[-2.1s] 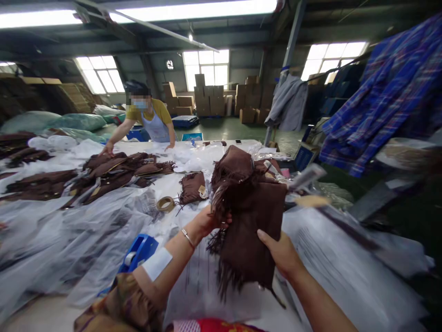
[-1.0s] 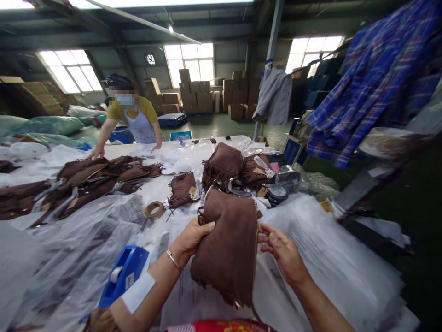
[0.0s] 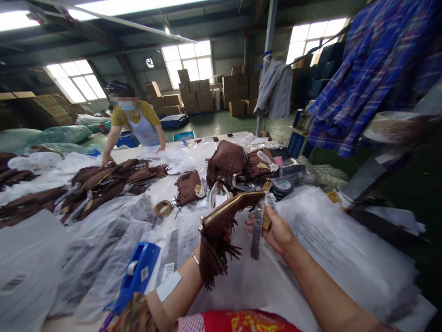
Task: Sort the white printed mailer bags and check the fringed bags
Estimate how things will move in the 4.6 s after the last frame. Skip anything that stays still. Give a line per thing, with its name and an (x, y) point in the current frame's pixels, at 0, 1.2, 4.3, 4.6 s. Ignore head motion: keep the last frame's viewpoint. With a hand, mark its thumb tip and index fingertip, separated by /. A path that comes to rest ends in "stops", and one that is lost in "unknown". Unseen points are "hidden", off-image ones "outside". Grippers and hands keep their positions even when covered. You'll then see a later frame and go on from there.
brown fringed bag: (222, 231) (240, 242) (243, 171) (233, 168)
right hand: (266, 204)/(255, 210) (280, 208)/(264, 202) (252, 134)/(255, 136) (275, 143)/(274, 148)

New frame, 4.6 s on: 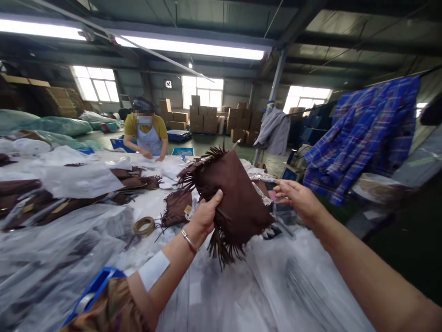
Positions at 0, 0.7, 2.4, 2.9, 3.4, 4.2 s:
brown fringed bag: (232, 198) (241, 267) (253, 193) stops
brown fringed bag: (177, 207) (177, 207) (179, 206) (173, 194) (183, 222) (239, 271)
left hand: (221, 192)/(223, 189) (221, 240)/(229, 252) (182, 208)/(178, 209) (175, 198)/(175, 196) (170, 221)/(181, 221) (220, 264)/(223, 260)
right hand: (276, 183)/(275, 186) (262, 269)/(251, 248) unknown

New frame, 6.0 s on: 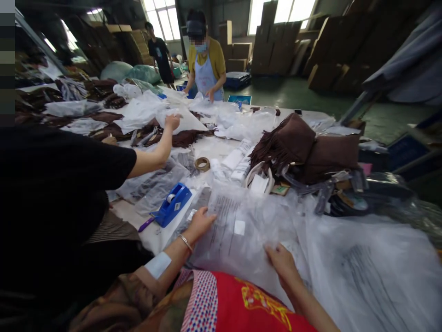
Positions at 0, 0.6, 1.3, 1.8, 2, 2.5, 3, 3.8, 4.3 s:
white printed mailer bag: (242, 232) (258, 238) (285, 250) (399, 301) (412, 310) (385, 301) (374, 290) (408, 303) (405, 298)
left hand: (217, 215)/(213, 210) (213, 204)/(215, 204) (240, 186)/(244, 189) (341, 272)/(330, 260) (355, 274)/(348, 267) (363, 270)/(352, 259) (340, 256)/(333, 243) (327, 225)/(326, 227) (323, 217)/(321, 216)
right hand: (265, 243)/(266, 248) (300, 253)/(293, 247) (349, 274)/(334, 265) outside outside (389, 290)/(391, 277) (392, 294)/(390, 281) outside/(390, 330) outside/(359, 323)

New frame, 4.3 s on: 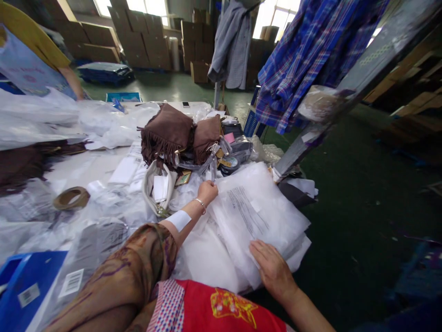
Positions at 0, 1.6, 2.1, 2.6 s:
white printed mailer bag: (256, 212) hidden hidden (208, 202)
left hand: (217, 187)/(216, 187) (181, 230)/(175, 233) (172, 260)/(168, 248) outside/(46, 328)

